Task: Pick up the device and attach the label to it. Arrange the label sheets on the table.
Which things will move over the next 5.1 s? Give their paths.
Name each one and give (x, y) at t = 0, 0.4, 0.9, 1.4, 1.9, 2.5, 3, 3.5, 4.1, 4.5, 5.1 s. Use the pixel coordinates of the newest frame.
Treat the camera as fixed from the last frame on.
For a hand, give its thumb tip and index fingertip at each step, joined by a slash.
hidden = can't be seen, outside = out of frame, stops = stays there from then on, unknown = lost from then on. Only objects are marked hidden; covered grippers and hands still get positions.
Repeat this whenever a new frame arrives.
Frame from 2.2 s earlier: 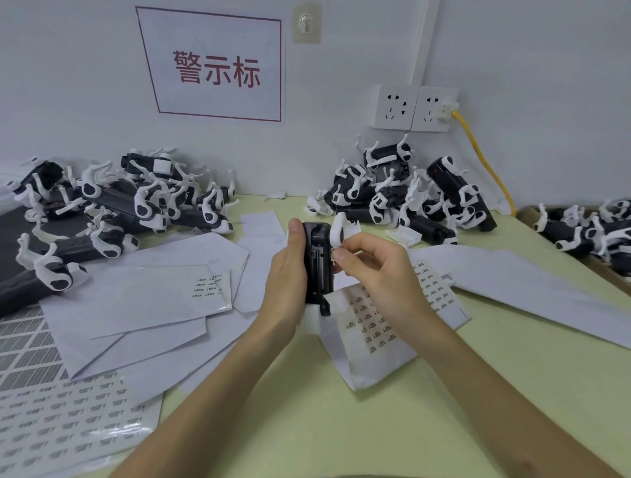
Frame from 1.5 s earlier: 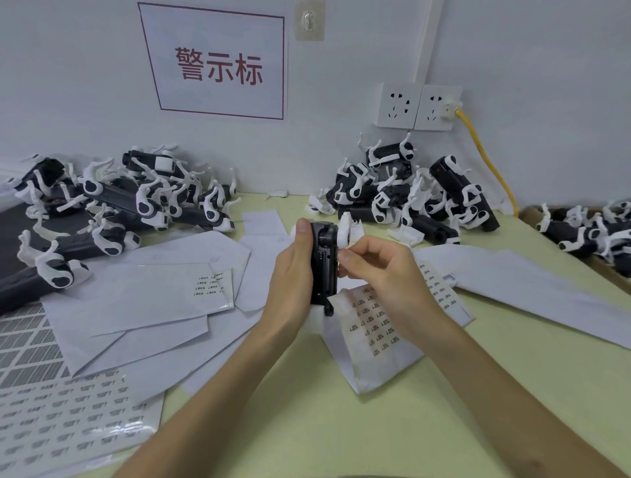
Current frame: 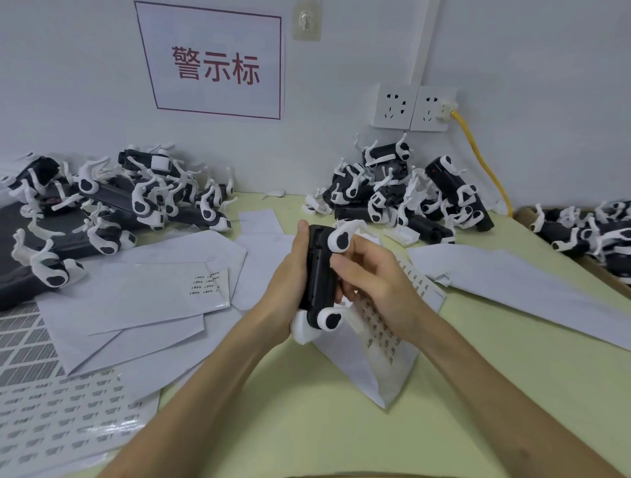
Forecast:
black and white robot dog toy: (321, 278) (320, 284) (319, 285) (322, 281) (311, 271) (340, 227) (386, 230) (609, 158) hidden hidden hidden
white sheet of small printed labels: (388, 330) (388, 330) (388, 330) (388, 330) (388, 330) (388, 330) (455, 317) (434, 310) (395, 293) (395, 268) (394, 247)
small white sticker label: (332, 259) (333, 266) (332, 267) (334, 261) (346, 249) (359, 236) hidden hidden hidden hidden hidden
left hand: (303, 218)/(349, 276) (309, 227)/(347, 279) (310, 229)/(347, 289) (307, 225)/(348, 265) (298, 215)/(335, 249) (276, 212)/(312, 238) (378, 278)/(362, 286) (369, 293)/(360, 302) (358, 297)/(351, 267) (324, 234)/(345, 260) (350, 259)/(347, 261)
right hand: (333, 257)/(337, 271) (333, 267)/(353, 277) (334, 265)/(344, 277) (342, 272)/(350, 268) (368, 249)/(359, 218) (347, 250)/(358, 237) (396, 226)/(382, 235) (533, 148)/(521, 157) (357, 245)/(349, 239) (368, 244)/(362, 242) (381, 225)/(377, 222)

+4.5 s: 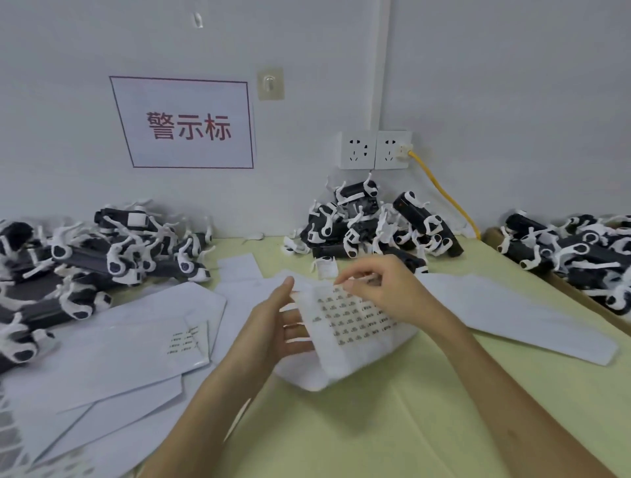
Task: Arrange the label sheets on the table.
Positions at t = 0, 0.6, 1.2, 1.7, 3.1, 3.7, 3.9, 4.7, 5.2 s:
white sheet of small printed labels: (352, 320) (350, 302) (328, 304) (319, 315) (325, 314) (320, 312) (321, 313) (338, 347) (338, 347)
small white sticker label: hidden hidden hidden hidden hidden hidden (306, 291) (296, 277) (307, 289)
left hand: (297, 281)/(320, 303) (322, 304)/(322, 305) (303, 288)/(310, 291) (306, 294)/(305, 301) (300, 297)/(307, 293) (299, 296)/(287, 268) (300, 300)/(300, 254) (294, 280)/(299, 283) (306, 292)/(309, 295)
right hand: (342, 285)/(335, 284) (352, 266)/(347, 263) (308, 290)/(304, 274) (313, 291)/(312, 285) (313, 289)/(321, 287) (317, 292)/(311, 278) (313, 293)/(310, 288) (320, 287)/(298, 275) (312, 293)/(311, 289)

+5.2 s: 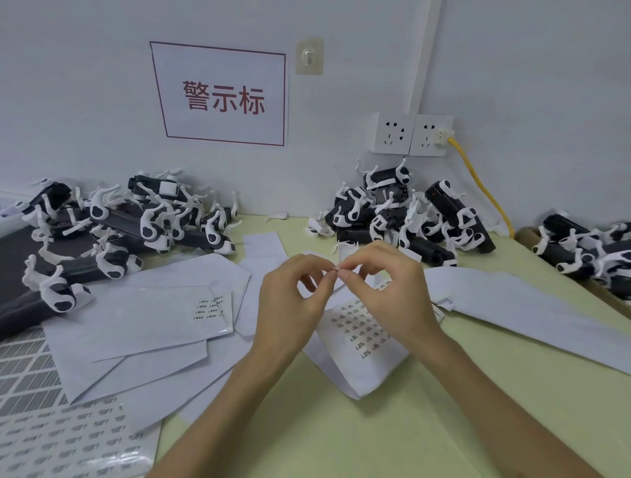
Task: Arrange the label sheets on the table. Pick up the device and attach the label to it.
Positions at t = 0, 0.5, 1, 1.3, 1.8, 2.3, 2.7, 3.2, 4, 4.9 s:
black and white robot dog toy: (202, 240) (202, 240) (202, 240) (202, 240) (212, 224) (274, 181) (377, 207) (416, 259) (365, 246) (371, 257)
small white sticker label: (336, 269) (345, 268) (348, 265) (346, 268) (348, 266) hidden hidden hidden (367, 238) (358, 250)
left hand: (335, 272)/(338, 275) (332, 278)/(347, 269) (309, 257)/(316, 239) (234, 247)/(242, 228) (222, 239)/(228, 227) (247, 183)/(240, 182) (293, 215)/(298, 222) (317, 240)/(322, 269) (339, 267)/(347, 253) (360, 279)/(348, 252)
right hand: (341, 273)/(340, 269) (349, 269)/(352, 272) (351, 266)/(353, 270) (347, 270)/(351, 274) (349, 270)/(354, 274) (344, 267)/(353, 257) (341, 270)/(395, 201) (368, 243)/(397, 208) (374, 240)/(370, 236) (359, 247)/(355, 254)

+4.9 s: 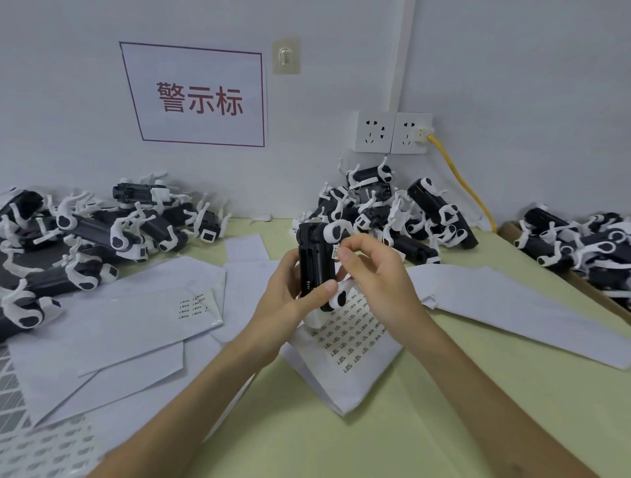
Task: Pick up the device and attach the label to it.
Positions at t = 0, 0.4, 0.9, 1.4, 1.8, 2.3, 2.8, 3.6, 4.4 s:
left hand: (338, 282)/(327, 254) (340, 285)/(327, 254) (340, 286)/(327, 253) (340, 286)/(327, 253) (339, 289)/(326, 257) (339, 294)/(327, 257) (331, 278)/(331, 252) (334, 282)/(343, 258) (341, 301)/(340, 275)
right hand: (337, 249)/(333, 256) (337, 250)/(335, 255) (338, 250)/(336, 257) (338, 250)/(335, 256) (337, 252)/(337, 259) (335, 259)/(344, 271) (333, 250)/(330, 249) (333, 255)/(339, 261) (331, 259)/(339, 270)

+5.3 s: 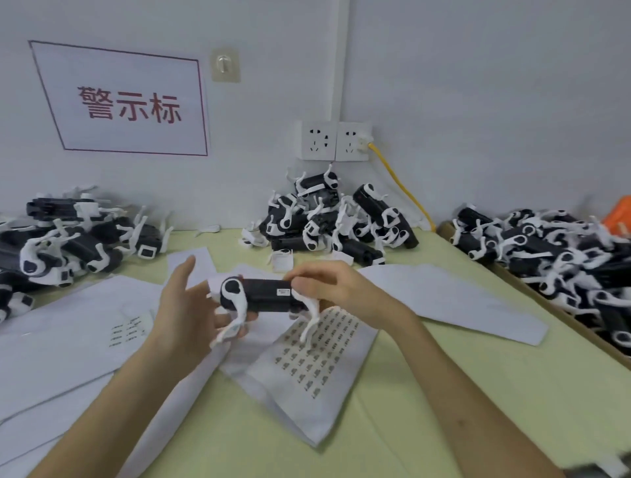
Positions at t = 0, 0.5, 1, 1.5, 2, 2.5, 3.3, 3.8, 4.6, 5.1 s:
black and white robot dog toy: (266, 296) (492, 138) hidden hidden hidden hidden hidden hidden hidden hidden
black and white robot dog toy: (10, 258) (10, 258) (10, 258) (10, 258) outside (18, 235) (240, 268) (265, 287) (274, 306) (276, 306)
small white sticker label: (283, 292) (485, 146) hidden hidden hidden hidden hidden hidden hidden hidden
left hand: (202, 257)/(248, 281) (222, 278)/(244, 281) (225, 278)/(240, 281) (178, 269)/(167, 252) (44, 270)/(22, 240) (66, 215)/(29, 223) (201, 241)/(236, 250) (210, 241)/(218, 259) (291, 319)/(262, 278) (284, 312)/(260, 281)
right hand: (291, 278)/(282, 284) (499, 194)/(442, 190) (351, 253)/(340, 252) (296, 300)/(289, 302) (291, 309)/(286, 314) (292, 310)/(287, 316) (269, 294)/(268, 254) (280, 297)/(267, 263) (268, 291)/(269, 286) (279, 282)/(272, 288)

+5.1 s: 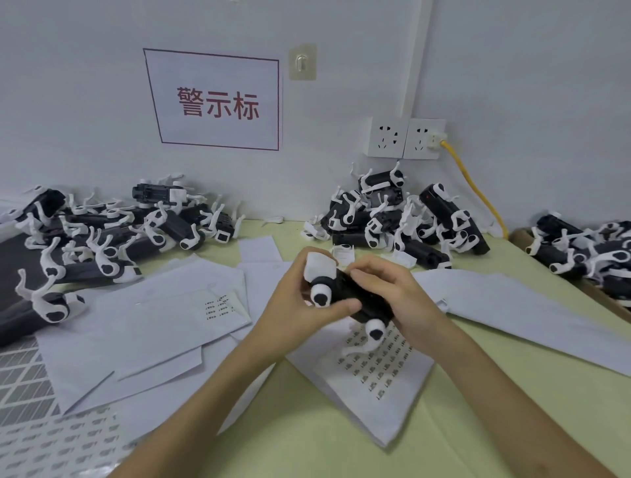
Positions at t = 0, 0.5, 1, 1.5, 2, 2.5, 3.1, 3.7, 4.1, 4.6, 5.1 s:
black and white robot dog toy: (351, 297) (330, 268) (351, 268) stops
small white sticker label: hidden hidden hidden hidden hidden (356, 322) (344, 297) (339, 289) (339, 295) (339, 288) hidden
left hand: (356, 304)/(334, 272) (328, 261)/(307, 249) (360, 348)/(343, 351) (344, 354)/(349, 344) (344, 352)/(353, 346) (342, 350)/(354, 341) (342, 294)/(352, 316) (339, 291)/(351, 296) (338, 298)/(339, 302) (335, 291)/(334, 295) (326, 288)/(331, 285)
right hand: (351, 274)/(344, 280) (347, 279)/(346, 252) (357, 281)/(363, 253) (351, 295)/(348, 293) (346, 339)/(355, 330) (361, 315)/(358, 325) (344, 295)/(352, 302) (345, 287)/(344, 285) (345, 295)/(345, 297) (343, 290)/(342, 289) (362, 279)/(382, 233)

